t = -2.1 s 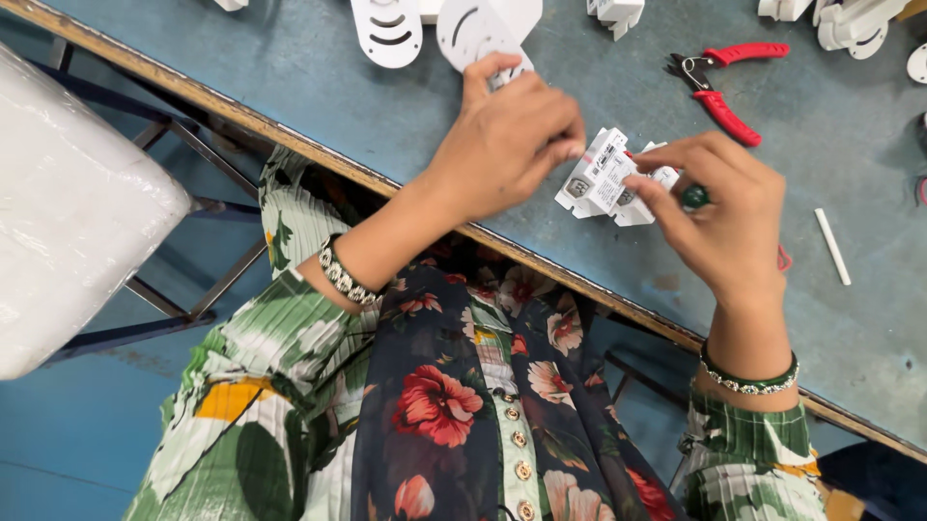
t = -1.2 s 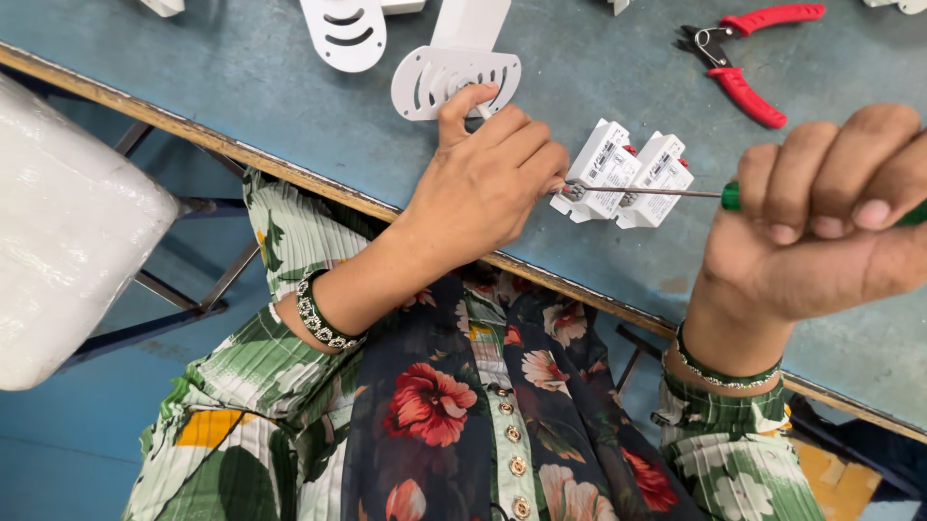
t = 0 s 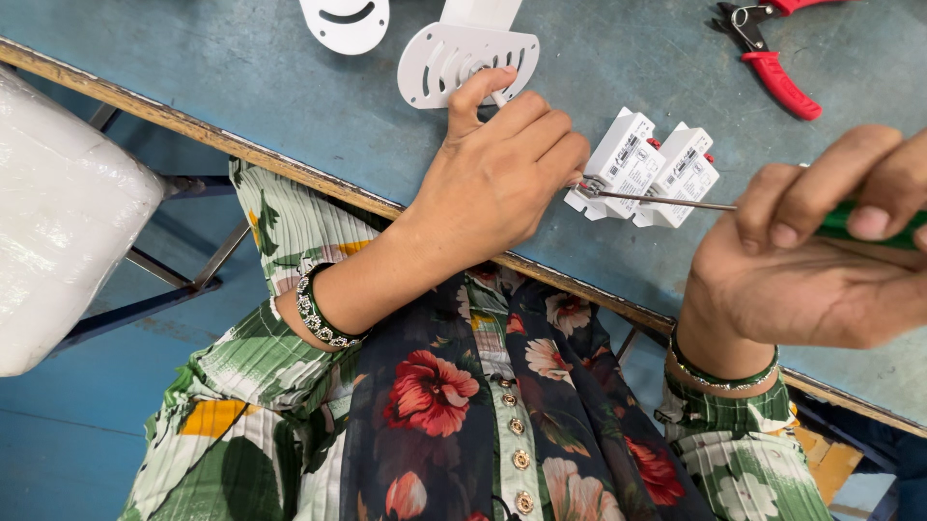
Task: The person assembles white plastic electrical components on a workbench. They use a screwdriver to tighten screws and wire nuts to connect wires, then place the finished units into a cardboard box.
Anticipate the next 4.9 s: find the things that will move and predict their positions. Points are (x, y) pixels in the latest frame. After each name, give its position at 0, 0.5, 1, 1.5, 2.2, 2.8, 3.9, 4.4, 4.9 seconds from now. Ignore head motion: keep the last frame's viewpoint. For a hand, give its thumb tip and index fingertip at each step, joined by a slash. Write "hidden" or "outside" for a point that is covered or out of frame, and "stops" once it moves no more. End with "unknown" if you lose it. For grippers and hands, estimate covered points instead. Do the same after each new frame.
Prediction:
green-handled screwdriver: (768, 210) (756, 236) (751, 249) (756, 253) (785, 230) (777, 235) (773, 213) stops
white track adapter with oval slotted plate: (469, 55) (467, 57) (467, 59) (469, 71) (475, 72) (474, 79) (458, 69) stops
white LED driver module: (617, 166) (615, 167) (625, 163) (629, 163) (637, 161) (630, 164) (629, 159) (635, 157) (636, 156)
left hand: (566, 162)/(561, 167) (567, 164)/(562, 169) (562, 164)/(569, 169) (574, 170)/(577, 180) (571, 174)/(583, 173) (574, 175)/(581, 182) (583, 173)/(583, 160) (586, 178)/(576, 162) (587, 181)/(583, 158)
right hand: outside/(868, 233) outside/(851, 254) (920, 350)/(830, 285) (893, 367)/(825, 296) outside/(873, 270) outside/(873, 271) outside/(794, 232) outside/(789, 251) outside/(790, 249)

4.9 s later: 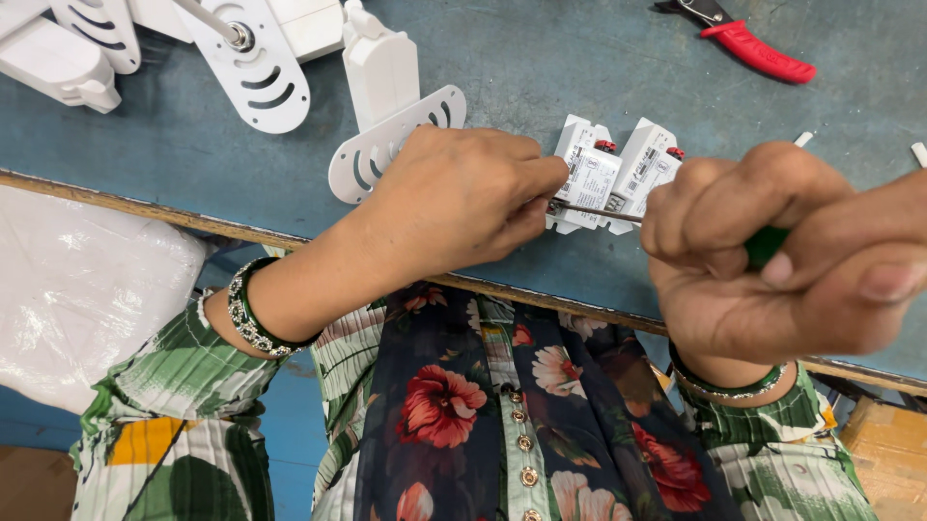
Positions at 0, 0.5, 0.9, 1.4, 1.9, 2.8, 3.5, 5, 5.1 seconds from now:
green-handled screwdriver: (710, 234) (702, 238) (717, 232) (745, 233) (717, 242) (693, 271) (847, 212) hidden outside
white track adapter with oval slotted plate: (394, 126) (396, 127) (393, 131) (399, 145) (394, 150) (404, 153) (401, 150) hidden hidden
left hand: (542, 208)/(532, 187) (540, 205)/(534, 188) (543, 193)/(528, 185) (530, 212)/(530, 198) (548, 204)/(529, 194) (531, 206)/(521, 199) (529, 213)/(532, 187) (396, 127)/(404, 115) (401, 128)/(407, 118)
right hand: (920, 291)/(754, 259) (880, 272)/(762, 247) (881, 265)/(800, 226) outside/(832, 221) (924, 289)/(801, 252) (884, 332)/(789, 283) outside/(904, 215) unknown

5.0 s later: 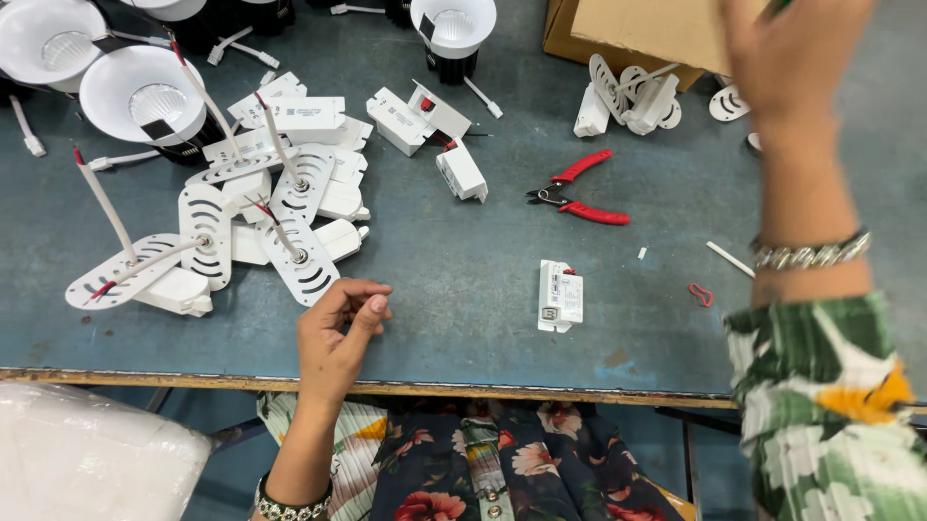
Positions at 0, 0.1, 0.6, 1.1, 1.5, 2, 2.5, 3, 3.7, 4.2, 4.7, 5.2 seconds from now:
green-handled screwdriver: (775, 10) (684, 100) (605, 249) (588, 258) (574, 271) (561, 284) (562, 306) (608, 266) (570, 279) (567, 277) (617, 274) (546, 293)
white track adapter with oval slotted plate: (307, 255) (307, 255) (307, 255) (307, 255) (341, 278) (375, 300) (387, 289) (386, 297) (463, 280) (413, 283) (408, 289) (408, 290)
white LED driver module: (561, 295) (561, 295) (561, 295) (561, 295) (543, 296) (534, 294) (533, 296) (533, 296) (535, 294) (531, 294) stops
left hand: (381, 297)/(385, 290) (385, 296)/(387, 291) (394, 298)/(392, 296) (203, 251)/(203, 223) (423, 274)/(416, 263) (492, 312)/(485, 301) (500, 311)/(494, 301) (496, 314)/(490, 308) (541, 347)/(539, 336) (502, 319)/(494, 313) (497, 318)/(488, 315) (495, 320)/(483, 314)
right hand: (704, 27)/(726, 6) (655, 93)/(669, 81) (579, 239)/(586, 232) (565, 240)/(573, 242) (555, 330)/(540, 264) (519, 292)/(523, 268) (520, 307)/(525, 294) (558, 294)/(563, 263) (556, 340)/(531, 273) (548, 337)/(526, 272) (766, 259)/(711, 272) (735, 253)/(679, 278)

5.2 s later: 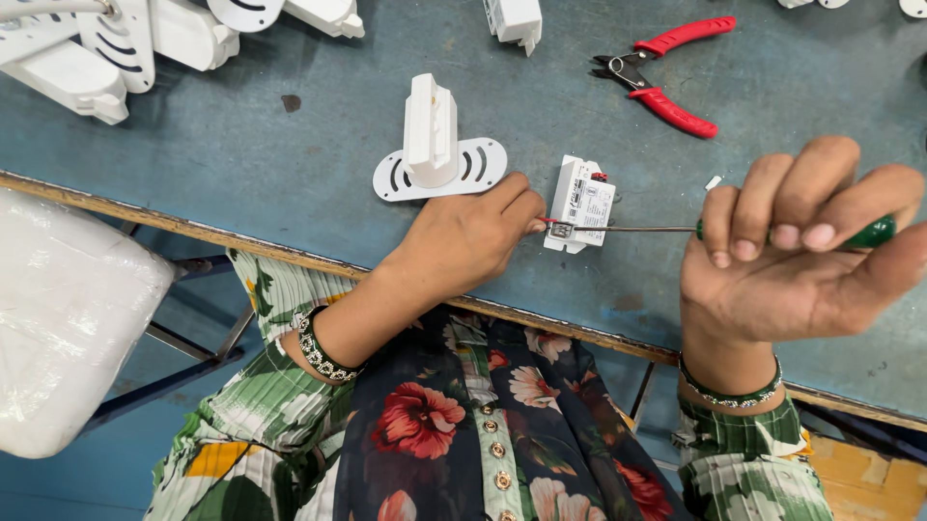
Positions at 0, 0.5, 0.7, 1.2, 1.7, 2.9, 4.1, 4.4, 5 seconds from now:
green-handled screwdriver: (710, 229) (685, 229) (682, 231) (785, 213) (650, 206) stops
red-handled wire cutters: (655, 72) (655, 72) (655, 72) (655, 72) (659, 82) (614, 167) (610, 171) (605, 175) (610, 185)
white track adapter with oval slotted plate: (437, 156) (436, 156) (436, 157) (434, 158) (431, 152) (416, 144) (425, 146) stops
left hand: (539, 225)/(527, 213) (537, 224)/(526, 213) (537, 226)/(525, 214) (547, 223)/(541, 211) (543, 209)/(546, 191) (519, 176)/(532, 151) (522, 187)/(523, 167) (524, 190)/(532, 169) (523, 192)/(531, 171)
right hand: outside/(817, 241) (916, 233)/(802, 237) outside/(810, 236) outside/(894, 209) (650, 132)/(685, 40) (595, 194)/(614, 116) (603, 205)/(610, 135) (597, 211)/(604, 137) (605, 210)/(617, 152)

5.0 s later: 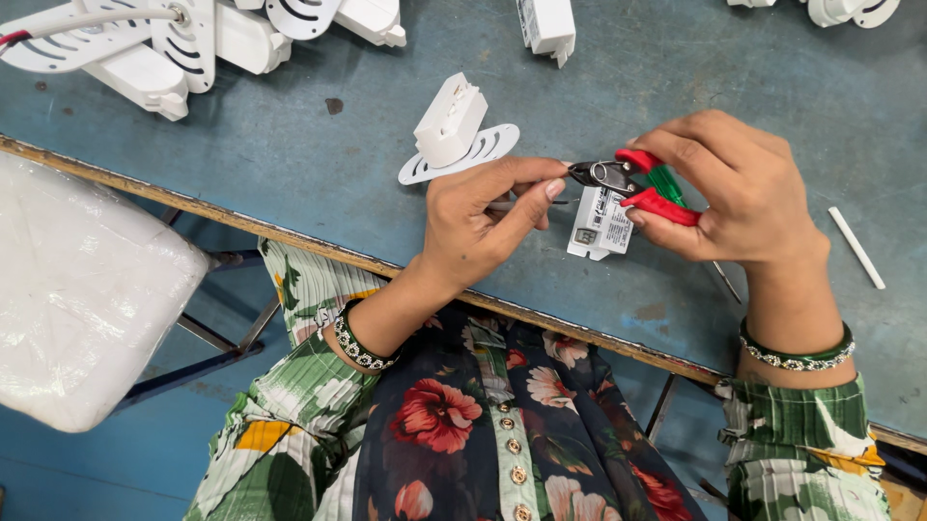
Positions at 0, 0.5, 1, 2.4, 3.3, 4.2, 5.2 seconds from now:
green-handled screwdriver: (674, 195) (674, 195) (695, 191) (715, 202) (704, 213) (708, 217) (695, 239)
red-handled wire cutters: (637, 181) (666, 98) (658, 99) stops
white track adapter with oval slotted plate: (455, 142) (461, 139) (483, 146) (472, 158) (475, 158) (463, 177) (467, 176)
left hand: (552, 185)/(560, 165) (572, 199)/(573, 179) (587, 223)/(590, 203) (574, 232)/(567, 219) (581, 229)/(567, 218) stops
right hand: (630, 206)/(645, 150) (672, 123)/(712, 72) (668, 196)/(686, 169) (731, 211)/(857, 178) (718, 222)/(825, 202) (723, 224)/(823, 212) (684, 242)/(775, 237)

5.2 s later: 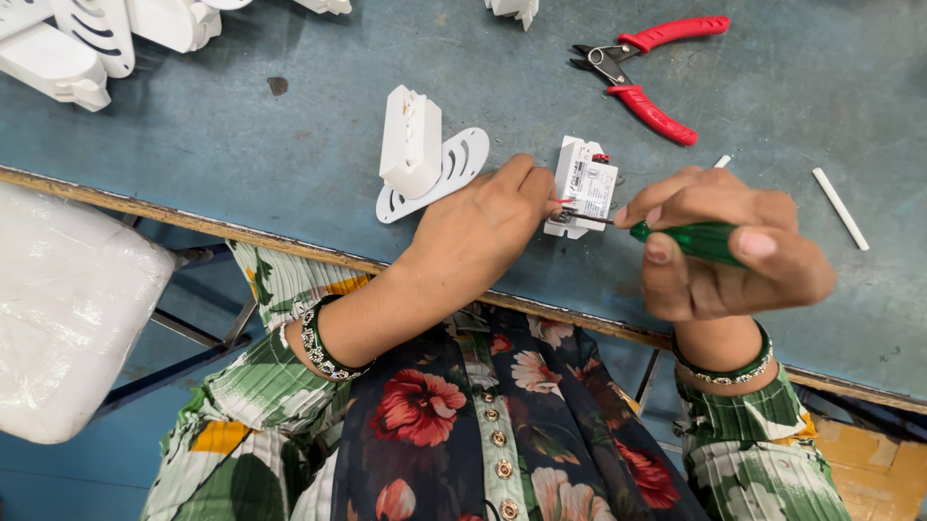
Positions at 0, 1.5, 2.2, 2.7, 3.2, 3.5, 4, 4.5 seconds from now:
green-handled screwdriver: (659, 234) (724, 205) (739, 136) (735, 132) (743, 122) (736, 116) (734, 127) (733, 128)
white track adapter with oval slotted plate: (426, 162) (429, 171) (449, 162) stops
left hand: (558, 211)/(535, 200) (552, 228)/(569, 200) unknown
right hand: (656, 225)/(751, 218) (779, 194)/(913, 156) (822, 90)/(826, 75) (814, 93)/(875, 47) (825, 83)/(889, 39) (816, 67)/(893, 20) (806, 80)/(889, 32) (815, 82)/(860, 42)

